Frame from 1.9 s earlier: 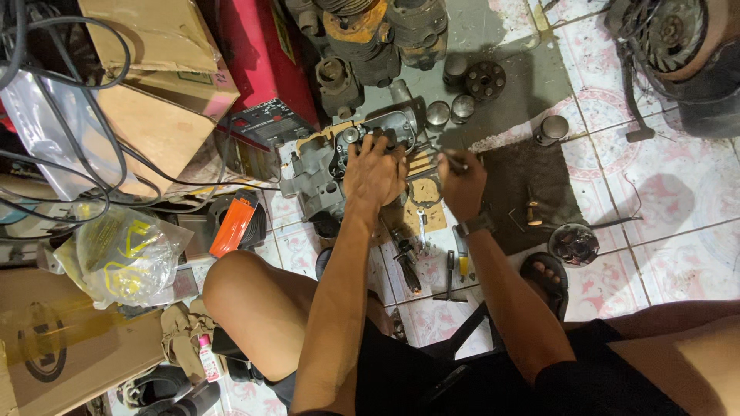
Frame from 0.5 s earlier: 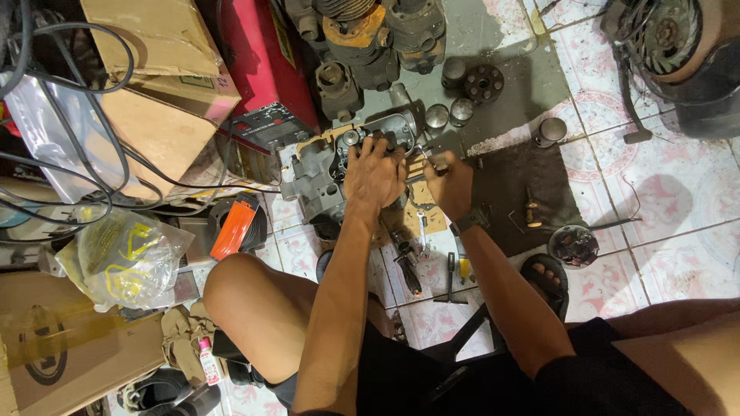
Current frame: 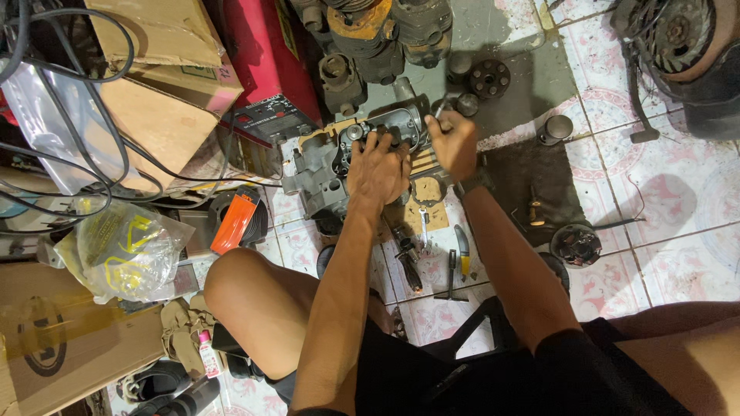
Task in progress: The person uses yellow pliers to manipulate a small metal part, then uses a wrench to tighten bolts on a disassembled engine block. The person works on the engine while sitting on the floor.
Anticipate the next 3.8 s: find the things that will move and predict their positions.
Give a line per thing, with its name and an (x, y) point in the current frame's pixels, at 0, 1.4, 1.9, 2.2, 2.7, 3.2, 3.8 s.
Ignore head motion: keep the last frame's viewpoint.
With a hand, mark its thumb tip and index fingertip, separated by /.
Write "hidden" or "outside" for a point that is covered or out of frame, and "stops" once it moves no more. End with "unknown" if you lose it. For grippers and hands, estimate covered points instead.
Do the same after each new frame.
silver metal wrench: (439, 116) (441, 162) (435, 161) (436, 160) (432, 158) (432, 157) (441, 120)
left hand: (406, 156)/(405, 149) (406, 160)/(403, 155) (405, 161)/(406, 153) (403, 149)/(403, 134) (325, 151)/(329, 155) (325, 152)/(333, 157) (327, 152)/(335, 160)
right hand: (426, 118)/(433, 118) (432, 157)/(437, 155) (431, 161)/(437, 161) (428, 160)/(433, 158) (428, 160)/(433, 159) (426, 160)/(432, 157) (429, 126)/(433, 124)

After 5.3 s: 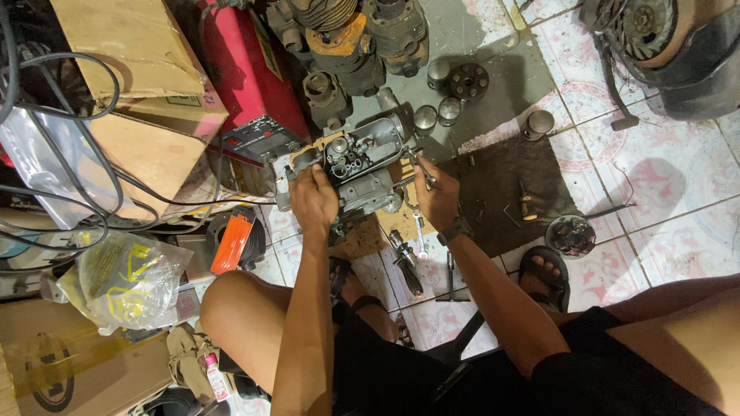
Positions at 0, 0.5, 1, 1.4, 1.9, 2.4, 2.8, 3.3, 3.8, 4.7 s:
silver metal wrench: (423, 171) (421, 165) (408, 114) (436, 118) (427, 162) (421, 166) (415, 111) (432, 116) (425, 159) (421, 169)
right hand: (417, 166)/(415, 157) (414, 164)/(414, 156) (404, 122)/(407, 129) (423, 119)/(427, 132) (418, 160)/(419, 148) (413, 165)/(414, 156) (408, 122)/(408, 132) (424, 124)/(422, 142) (415, 157)/(415, 150) (413, 169)/(416, 163)

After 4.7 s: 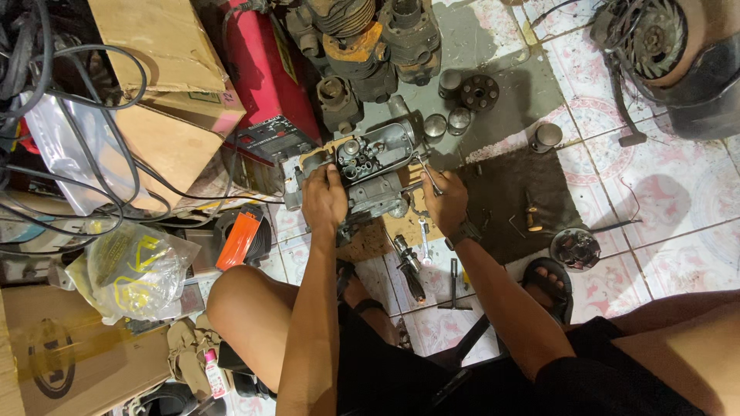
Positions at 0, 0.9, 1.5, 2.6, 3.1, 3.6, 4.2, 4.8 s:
silver metal wrench: (430, 176) (429, 173) (436, 137) (438, 168) (432, 175) (429, 171) (426, 124) (448, 152)
right hand: (423, 175)/(426, 170) (423, 173)/(426, 169) (421, 135)/(423, 135) (428, 168)/(428, 159) (425, 173)/(425, 162) (421, 170)/(424, 166) (415, 132)/(417, 143) (435, 150)/(437, 151)

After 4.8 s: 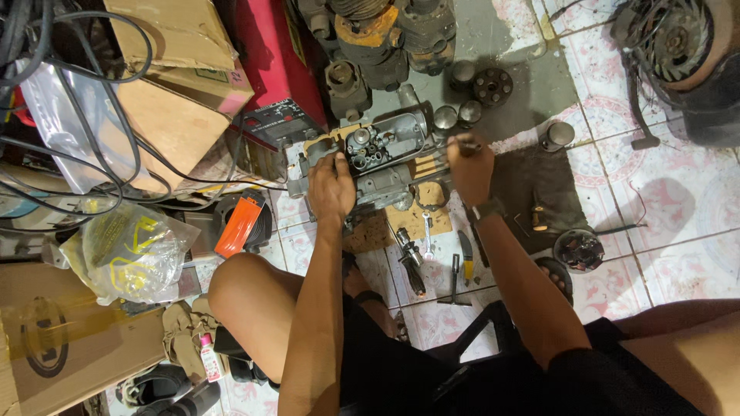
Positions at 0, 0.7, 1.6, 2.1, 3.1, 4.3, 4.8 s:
silver metal wrench: (460, 146) (445, 168) (440, 167) (447, 131) (453, 158) (437, 171) (438, 166)
right hand: (447, 143)/(448, 144) (436, 168)/(436, 156) (436, 171)/(435, 158) (435, 134)/(440, 131) (445, 152)/(443, 151) (430, 171)/(434, 167) (430, 163)/(436, 155)

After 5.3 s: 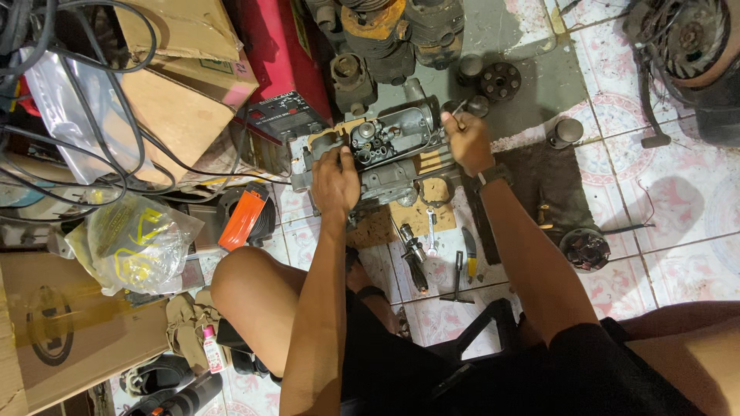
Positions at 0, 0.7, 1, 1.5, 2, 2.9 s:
silver metal wrench: (456, 112) (469, 115) (461, 156) (456, 160) (451, 163) (442, 160)
right hand: (442, 116)/(443, 131) (457, 113)/(453, 131) (450, 151)/(451, 147) (448, 153)/(446, 146) (444, 160)/(445, 152) (438, 163)/(440, 154)

